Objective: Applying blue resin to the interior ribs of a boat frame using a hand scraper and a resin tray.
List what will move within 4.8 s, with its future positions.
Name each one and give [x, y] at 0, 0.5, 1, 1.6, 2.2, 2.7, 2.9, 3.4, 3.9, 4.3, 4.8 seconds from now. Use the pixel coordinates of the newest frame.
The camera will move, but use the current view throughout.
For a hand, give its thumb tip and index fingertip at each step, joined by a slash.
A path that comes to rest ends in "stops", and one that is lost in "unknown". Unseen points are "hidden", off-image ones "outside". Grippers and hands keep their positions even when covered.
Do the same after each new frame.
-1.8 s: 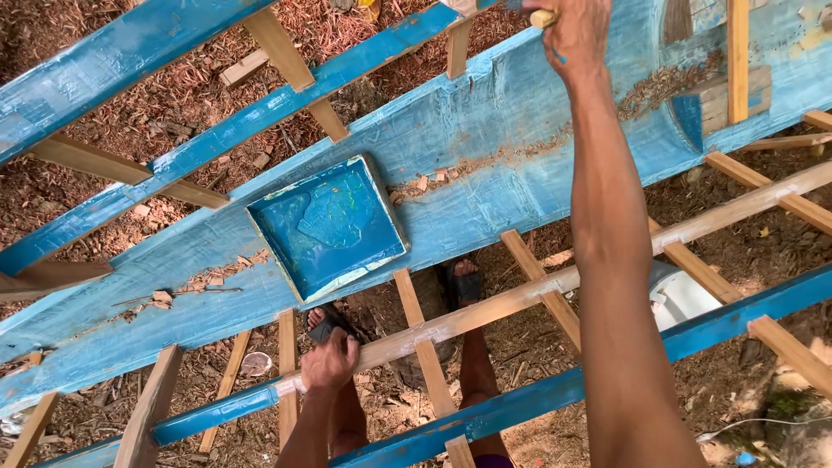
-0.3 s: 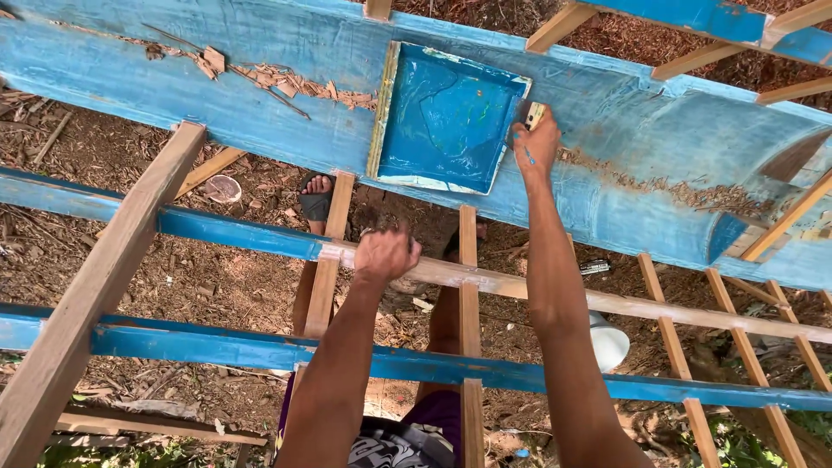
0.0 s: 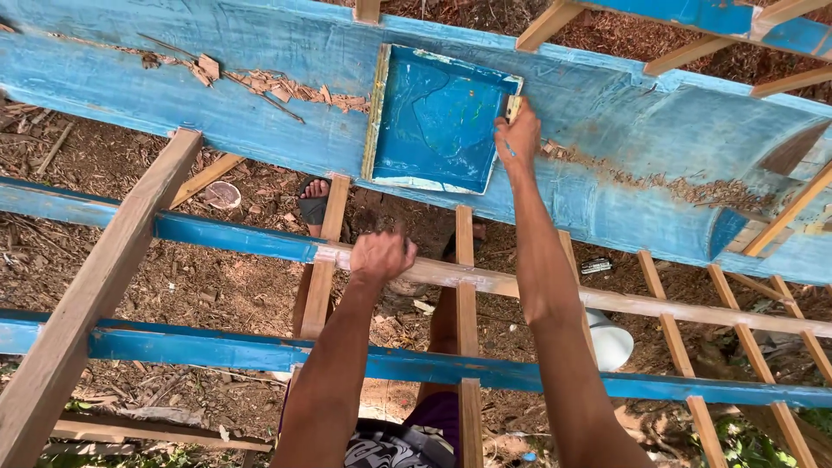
metal scraper with wooden handle: [511, 109] [500, 140] [484, 141] [782, 98] [754, 71] [755, 68] [744, 70] [754, 73] [742, 65] [732, 58] [721, 41]
right hand: [502, 119]/[514, 101] [487, 149]/[502, 131] [482, 147]/[487, 129] [793, 97]/[801, 107] [745, 76]/[759, 50] [752, 92]/[762, 49] [735, 76]/[755, 44] [749, 74]/[752, 56] unknown

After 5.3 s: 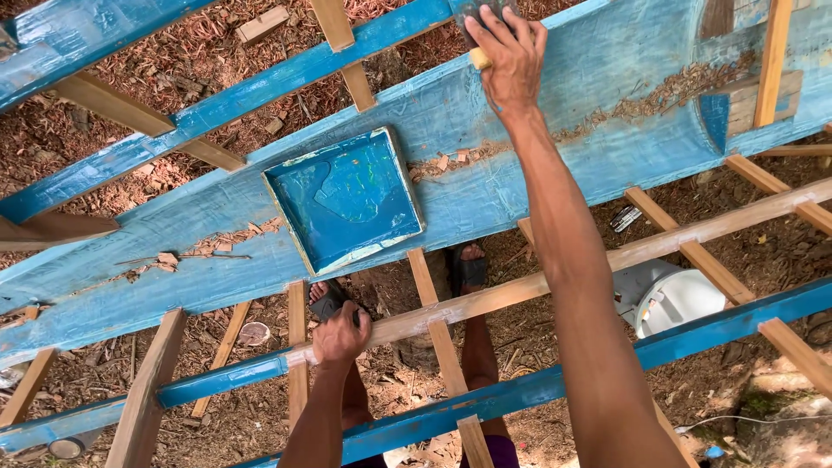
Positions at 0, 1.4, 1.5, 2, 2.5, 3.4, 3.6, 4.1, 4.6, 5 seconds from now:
metal scraper with wooden handle: [484, 27] [478, 16] [476, 18] [482, 17] [488, 17] [468, 23] [480, 39] [452, 19] [458, 29] [437, 34]
right hand: [476, 37]/[469, 15] [497, 32]/outside [493, 34]/outside [495, 28]/[470, 7] [498, 56]/[476, 28] [477, 47]/[456, 16] [485, 63]/[463, 31] [467, 39]/[441, 9] [466, 59]/[443, 33] [445, 55]/[422, 28]

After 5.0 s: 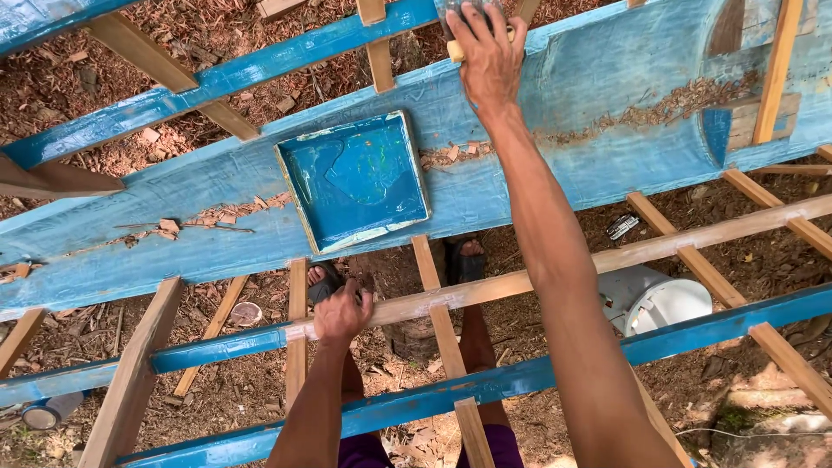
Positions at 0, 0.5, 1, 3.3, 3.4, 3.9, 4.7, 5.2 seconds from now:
square blue resin tray: [352, 182] [352, 182] [352, 182] [352, 182] [352, 182] [352, 182] [363, 187] [387, 270]
metal scraper with wooden handle: [465, 21] [466, 99] [505, 13] hidden hidden [512, 154] [737, 329] outside
left hand: [366, 292]/[355, 294] [370, 292]/[359, 292] [365, 293]/[356, 293] [367, 294]/[360, 296] [367, 296]/[360, 297] [373, 274]/[362, 280] [336, 199]/[330, 193] [357, 306]/[353, 288]
right hand: [470, 43]/[452, 12] [470, 105]/[453, 86] [525, 29]/outside [593, 33]/[574, 15] [585, 40]/[566, 27] [533, 165]/[510, 149] [738, 357]/[750, 327] outside

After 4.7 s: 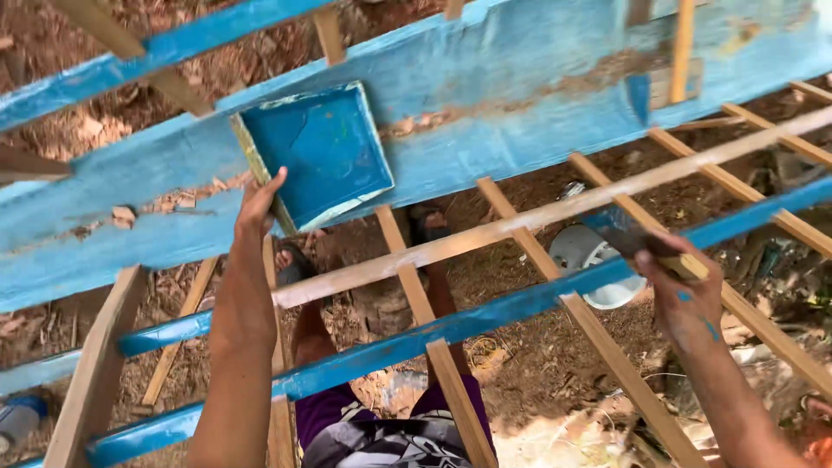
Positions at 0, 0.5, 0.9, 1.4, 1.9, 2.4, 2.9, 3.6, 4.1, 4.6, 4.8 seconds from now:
square blue resin tray: [313, 156] [349, 238] [443, 367] outside outside [780, 396] [771, 187] [632, 144] [695, 108] [778, 106] [787, 113]
metal scraper with wooden handle: [640, 239] outside outside outside outside outside outside [754, 98] [719, 130] [758, 109] [767, 100]
left hand: [287, 167]/[281, 164] [314, 266]/[310, 252] [389, 418]/[360, 384] outside outside outside/[619, 397] [710, 234]/[682, 245] [613, 209]/[577, 193] [655, 196]/[611, 180] [633, 234]/[633, 148] [661, 162]/[652, 135]
right hand: [642, 262]/[650, 237] outside outside outside outside outside outside [770, 104]/[773, 86] [743, 146]/[745, 124] [778, 116]/[785, 91] [778, 100]/[796, 90]

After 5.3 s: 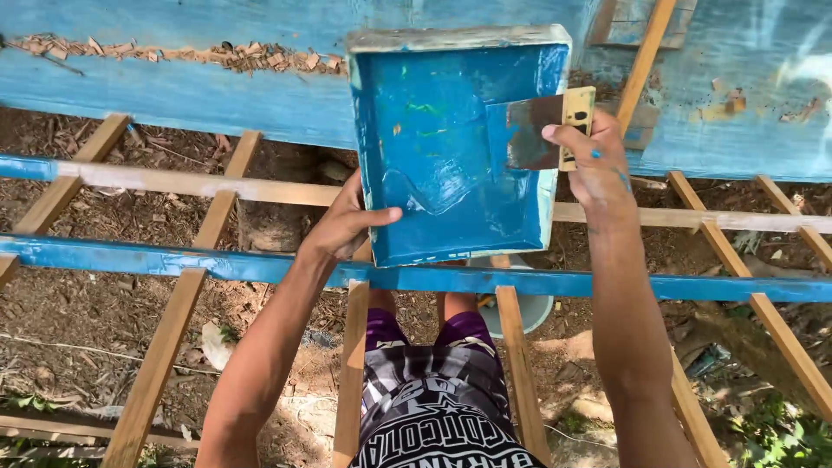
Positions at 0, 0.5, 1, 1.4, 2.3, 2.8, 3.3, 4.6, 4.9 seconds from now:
square blue resin tray: [458, 146] [438, 140] [416, 121] [404, 111] [400, 109] [383, 107] [375, 112] [426, 100] [475, 66]
metal scraper with wooden handle: [541, 133] [565, 99] [509, 143] [524, 98] [481, 89] [481, 111] [388, 90] [553, 92] [583, 76]
left hand: [398, 214]/[392, 160] [397, 221]/[384, 171] [411, 210]/[387, 168] [408, 201]/[379, 160] [403, 192]/[373, 149] [391, 189]/[360, 154] [396, 201]/[358, 157] [439, 173]/[399, 150] [481, 135]/[443, 108]
right hand: [547, 128]/[562, 120] [564, 98]/[577, 94] [516, 145]/[521, 137] [525, 106]/[530, 89] [488, 95]/[492, 67] [485, 125]/[492, 112] [393, 116]/[382, 91] [563, 105]/[569, 86] [587, 90]/[601, 79]

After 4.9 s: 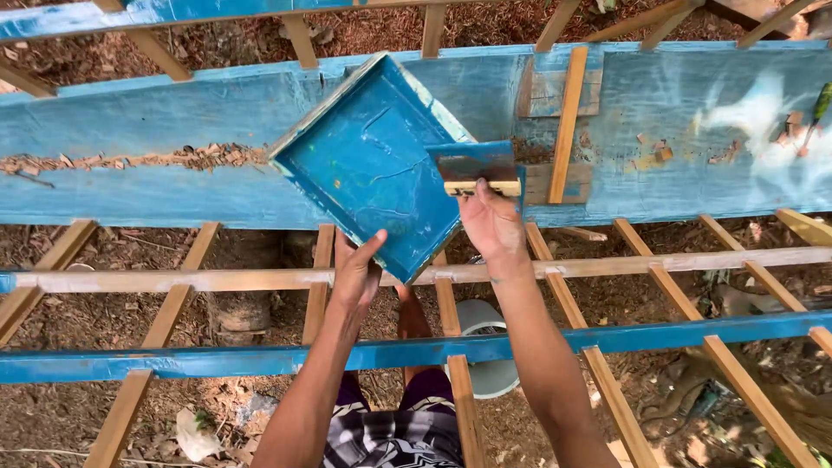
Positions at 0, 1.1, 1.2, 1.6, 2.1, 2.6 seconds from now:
square blue resin tray: [380, 169] [377, 173] [378, 173] [384, 168] [365, 178] [367, 179]
metal scraper with wooden handle: [476, 169] [495, 1] [491, 6] [483, 17] [518, 7] [523, 43]
left hand: [390, 228]/[359, 204] [372, 226]/[348, 205] [373, 226]/[350, 204] [376, 224]/[354, 201] [362, 232]/[339, 209] [360, 235]/[340, 209]
right hand: [482, 180]/[491, 170] [509, 23]/outside [507, 27]/outside [490, 39]/[472, 8] [512, 28]/[501, 0] [528, 66]/[514, 32]

